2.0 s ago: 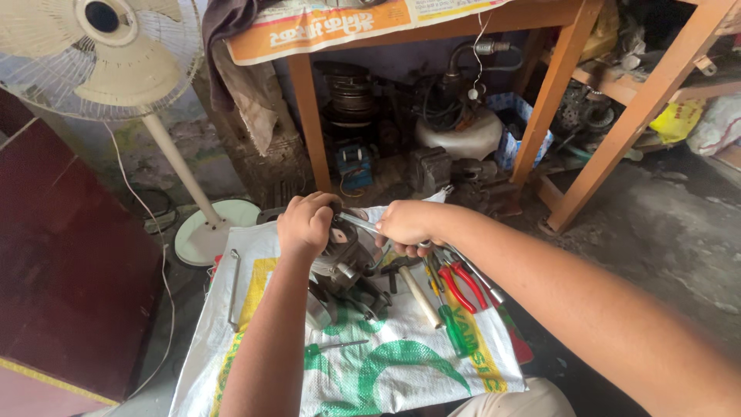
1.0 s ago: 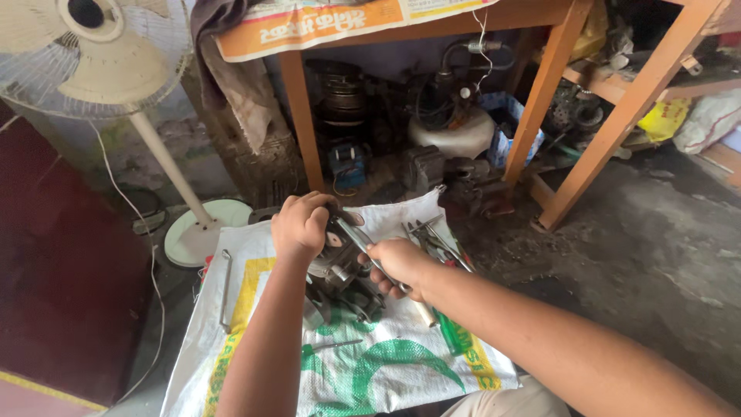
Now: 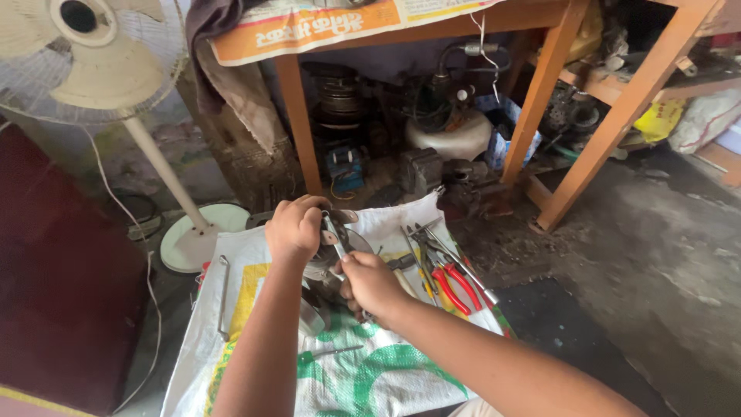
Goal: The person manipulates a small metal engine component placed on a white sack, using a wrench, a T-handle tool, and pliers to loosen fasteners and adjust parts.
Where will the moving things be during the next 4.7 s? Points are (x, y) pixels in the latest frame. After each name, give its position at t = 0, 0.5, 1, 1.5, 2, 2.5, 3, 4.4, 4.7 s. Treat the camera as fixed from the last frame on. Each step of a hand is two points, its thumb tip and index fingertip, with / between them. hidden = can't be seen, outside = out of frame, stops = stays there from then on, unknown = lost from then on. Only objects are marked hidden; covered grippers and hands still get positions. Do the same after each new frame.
silver ring wrench: (346, 263) (386, 240) (372, 238) (372, 234) (373, 232) (373, 244) (349, 260) (375, 240) (376, 227)
right hand: (345, 257)/(337, 274) (384, 236)/(384, 254) (372, 232)/(370, 242) (369, 230)/(377, 252) (372, 226)/(383, 244) (370, 239)/(373, 260) (350, 254)/(347, 269) (370, 236)/(374, 257) (369, 225)/(377, 247)

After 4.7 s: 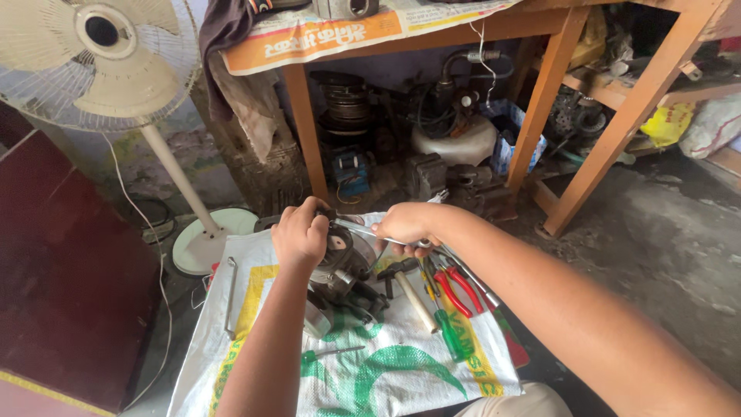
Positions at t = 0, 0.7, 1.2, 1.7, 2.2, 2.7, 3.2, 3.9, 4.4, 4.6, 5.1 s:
silver ring wrench: (380, 234) (370, 258) (345, 265) (351, 262) (355, 261) (382, 243) (380, 239) (377, 258) (345, 275) (348, 273) (366, 264)
right hand: (373, 231)/(380, 253) (369, 252)/(367, 272) (343, 257)/(334, 279) (349, 257)/(344, 282) (353, 265)/(348, 281) (381, 238)/(385, 259) (375, 234)/(387, 257) (373, 250)/(378, 272) (341, 266)/(335, 284) (345, 263)/(341, 285) (361, 257)/(363, 283)

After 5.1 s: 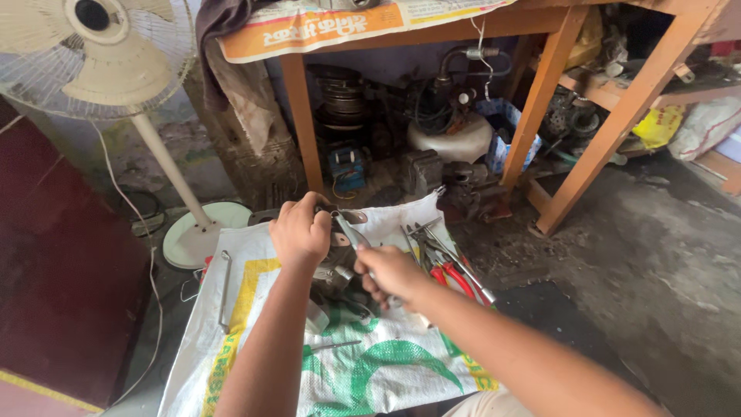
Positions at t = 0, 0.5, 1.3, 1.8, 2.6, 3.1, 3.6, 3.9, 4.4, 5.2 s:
silver ring wrench: (366, 256) (383, 231) (380, 247) (369, 255) (349, 262) (367, 252) (384, 229) (379, 243) (384, 234) (373, 252)
right hand: (361, 249)/(363, 275) (374, 226)/(384, 250) (374, 242)/(382, 261) (365, 248)/(368, 268) (345, 250)/(343, 274) (362, 245)/(362, 268) (374, 225)/(385, 250) (372, 237)/(379, 262) (375, 227)/(378, 241) (366, 244)/(365, 261)

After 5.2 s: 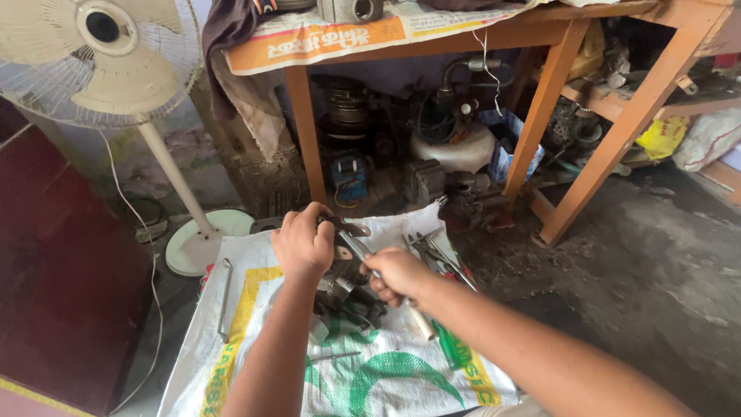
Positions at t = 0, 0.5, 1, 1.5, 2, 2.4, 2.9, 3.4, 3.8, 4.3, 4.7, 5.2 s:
silver ring wrench: (374, 265) (349, 275) (363, 270) (385, 251) (346, 276) (350, 279) (359, 272) (381, 260) (354, 274) (351, 282) (353, 278) (375, 263)
right hand: (368, 257)/(366, 274) (345, 261)/(339, 279) (358, 259)/(356, 279) (376, 245)/(382, 264) (344, 264)/(338, 284) (346, 266)/(340, 287) (353, 261)/(351, 283) (374, 253)/(379, 274) (352, 265)/(349, 288) (345, 268)/(342, 293) (348, 266)/(346, 290) (370, 253)/(371, 277)

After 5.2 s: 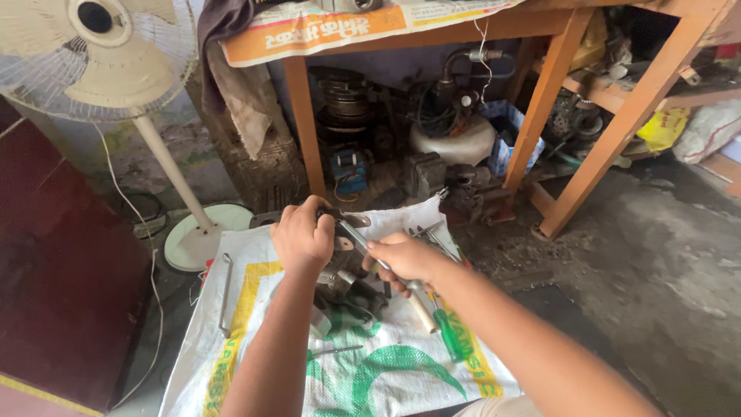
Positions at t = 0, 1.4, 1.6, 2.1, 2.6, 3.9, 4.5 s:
silver ring wrench: (377, 254) (346, 274) (348, 273) (351, 277) (376, 259) (356, 273) (380, 251)
right hand: (372, 244)/(374, 268) (344, 263)/(337, 285) (344, 260)/(338, 285) (345, 263)/(344, 289) (370, 251)/(370, 276) (349, 259)/(345, 284) (380, 248)/(372, 254)

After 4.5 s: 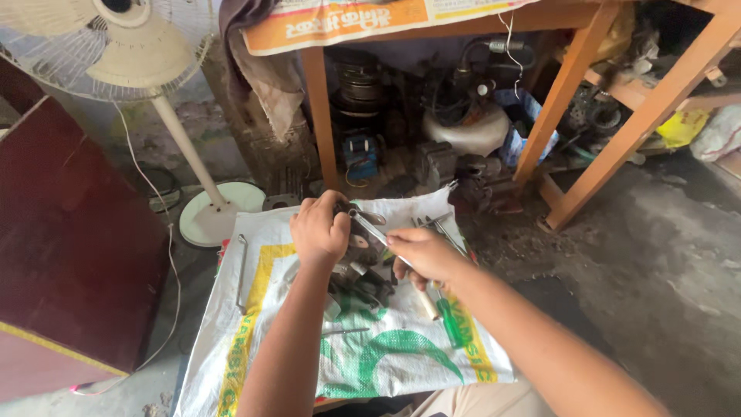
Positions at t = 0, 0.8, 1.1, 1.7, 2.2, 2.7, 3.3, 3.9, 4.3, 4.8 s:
silver ring wrench: (390, 244) (396, 247) (360, 265) (366, 266) (364, 268) stops
right hand: (391, 241)/(382, 247) (389, 241)/(393, 260) (357, 256)/(350, 278) (363, 256)/(358, 276) (359, 261)/(356, 279) (354, 262)/(351, 233) (357, 265)/(356, 232) stops

